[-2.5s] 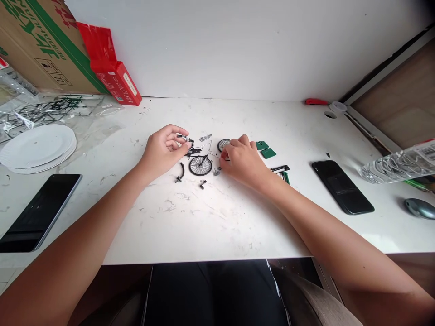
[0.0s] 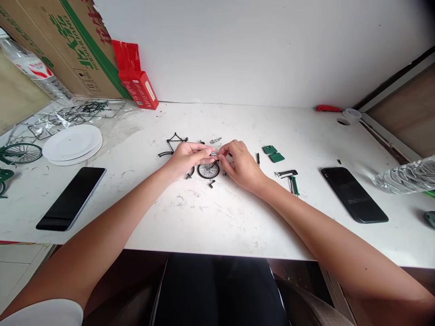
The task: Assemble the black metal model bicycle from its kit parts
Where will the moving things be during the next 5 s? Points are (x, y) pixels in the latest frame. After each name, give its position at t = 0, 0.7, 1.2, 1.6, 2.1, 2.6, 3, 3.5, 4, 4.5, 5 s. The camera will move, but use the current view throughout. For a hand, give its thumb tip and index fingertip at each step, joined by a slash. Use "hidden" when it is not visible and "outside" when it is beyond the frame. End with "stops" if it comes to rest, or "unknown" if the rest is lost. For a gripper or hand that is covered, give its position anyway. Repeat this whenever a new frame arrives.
small silver bicycle part: (213, 154) (214, 153) (215, 153) (214, 153) (211, 154) (207, 149) (208, 150) (206, 149) (200, 143) (190, 135) (185, 132)
left hand: (213, 150)/(215, 149) (214, 149)/(217, 149) (213, 151)/(217, 148) (212, 151)/(217, 149) (210, 146)/(212, 151) (203, 141)/(208, 146) (204, 142)/(208, 147) (202, 141)/(204, 147) (192, 130)/(193, 138) (182, 127)/(183, 131) (176, 122)/(176, 125)
right hand: (222, 155)/(221, 157) (220, 153)/(225, 160) (222, 150)/(224, 153) (222, 150)/(223, 154) (229, 143)/(226, 151) (225, 159)/(224, 160) (225, 159)/(220, 162) (219, 167)/(219, 171) (231, 150)/(227, 142) (209, 174)/(207, 166) (213, 168)/(210, 167)

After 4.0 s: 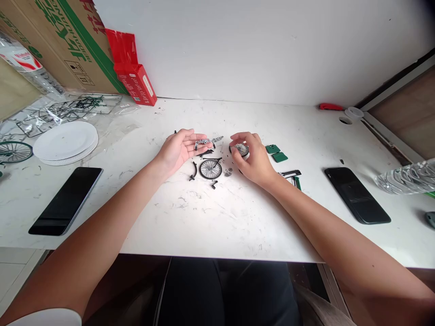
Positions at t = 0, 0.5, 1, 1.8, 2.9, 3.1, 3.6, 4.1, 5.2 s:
small silver bicycle part: (203, 142) (192, 134) (186, 130) (186, 134) (191, 136) (190, 136) (191, 136) (192, 137) (194, 140)
black chain guard with crank: hidden (201, 151) (201, 151) (201, 151) (204, 160) (202, 160) (216, 170) (222, 172) (225, 169)
left hand: (195, 129)/(196, 137) (184, 126)/(185, 129) (177, 120)/(177, 123) (180, 122)/(178, 127) (184, 125)/(184, 129) (184, 125)/(183, 129) (184, 125)/(184, 130) (185, 126)/(185, 131) (187, 129)/(186, 134)
right hand: (234, 150)/(230, 141) (212, 175)/(209, 167) (215, 169)/(212, 167) (210, 182)/(208, 146) (200, 174)/(200, 149) (199, 176)/(200, 153) (212, 170)/(207, 168) (210, 175)/(209, 169) (217, 166)/(214, 168)

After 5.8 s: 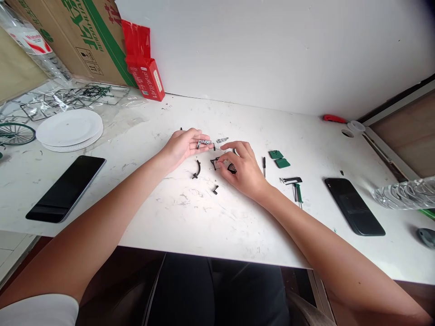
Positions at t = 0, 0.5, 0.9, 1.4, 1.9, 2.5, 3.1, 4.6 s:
small silver bicycle part: (205, 142) (216, 153) (218, 157) (221, 164) (221, 164) (220, 161) stops
black chain guard with crank: (230, 168) (236, 176) stops
left hand: (205, 131)/(204, 138) (227, 159)/(224, 151) (225, 162)/(221, 146) (226, 171)/(227, 150) (226, 171)/(227, 151) (224, 167)/(228, 149) stops
right hand: (221, 162)/(219, 165) (236, 147)/(234, 148) (228, 154)/(227, 156) (227, 161)/(227, 165) (226, 164)/(226, 167) (226, 161)/(226, 165) stops

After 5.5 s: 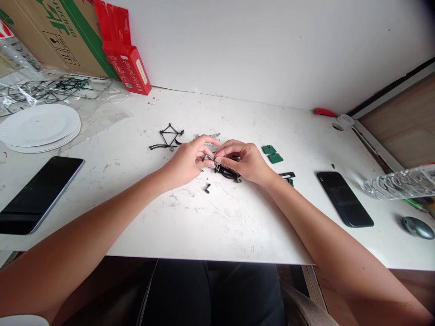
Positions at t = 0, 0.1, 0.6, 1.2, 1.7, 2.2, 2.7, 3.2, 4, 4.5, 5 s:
small silver bicycle part: (211, 158) (211, 158) (211, 159) (215, 160) (218, 159) (213, 153) (211, 151) (211, 153) (215, 154) (217, 151) (222, 153)
small black screwdriver: hidden hidden hidden hidden hidden (257, 167) (257, 167) (256, 157) (248, 130) (252, 140) (256, 143)
left hand: (215, 161)/(220, 147) (215, 161)/(220, 147) (214, 160)/(223, 147) (216, 162)/(223, 147) (223, 161)/(221, 143) (219, 157)/(215, 142) (215, 156)/(213, 142) (219, 159)/(215, 144) (219, 159)/(211, 128) (222, 157)/(212, 126) (225, 161)/(216, 129)
right hand: (216, 160)/(216, 159) (216, 159)/(216, 160) (216, 160)/(218, 159) (219, 159)/(219, 158) (223, 154)/(221, 159) (242, 125)/(234, 144) (252, 152)/(256, 145) (251, 159)/(245, 158) (249, 133)/(240, 120) (247, 152)/(254, 145) (247, 154)/(259, 155)

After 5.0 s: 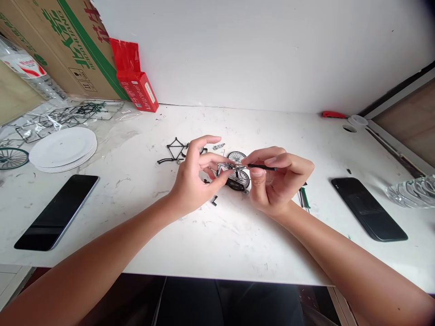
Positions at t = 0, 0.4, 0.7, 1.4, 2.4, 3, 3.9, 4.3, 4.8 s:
small silver bicycle part: (227, 167) (227, 166) (226, 166) (225, 167) (223, 166) (214, 161) stops
small black screwdriver: (258, 167) (258, 166) (256, 167) (253, 167) (246, 168) (236, 160) (235, 165) stops
left hand: (231, 174)/(220, 144) (229, 174)/(219, 143) (230, 175)/(220, 144) (230, 174)/(222, 147) (227, 173)/(222, 148) (217, 166)/(215, 145) (214, 168)/(218, 148) stops
right hand: (252, 169)/(265, 170) (256, 168)/(264, 170) (253, 168)/(262, 168) (250, 167)/(262, 164) (242, 167)/(253, 165) (240, 157)/(232, 153) (231, 162)/(236, 165) (230, 163)/(237, 168) (231, 164)/(236, 164)

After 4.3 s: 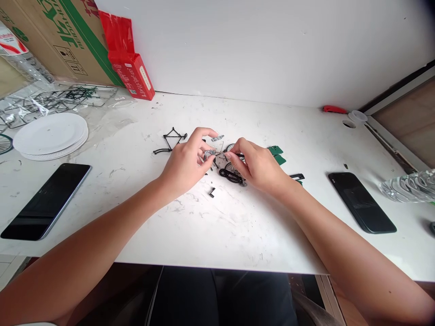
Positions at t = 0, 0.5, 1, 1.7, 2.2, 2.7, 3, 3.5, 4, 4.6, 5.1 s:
small black screwdriver: (235, 155) (236, 155) (228, 152) (234, 153) (227, 152) (233, 155) (232, 155) (232, 157) (223, 153) (229, 155) (224, 154)
right hand: (228, 154)/(236, 159) (229, 154)/(235, 155) (231, 149)/(245, 160) (228, 155)/(238, 158) (230, 150)/(238, 162) (228, 155)/(236, 159) (228, 152)/(240, 161) (225, 156)/(228, 164) (224, 150)/(222, 170) (223, 156)/(233, 166) (224, 156)/(226, 169)

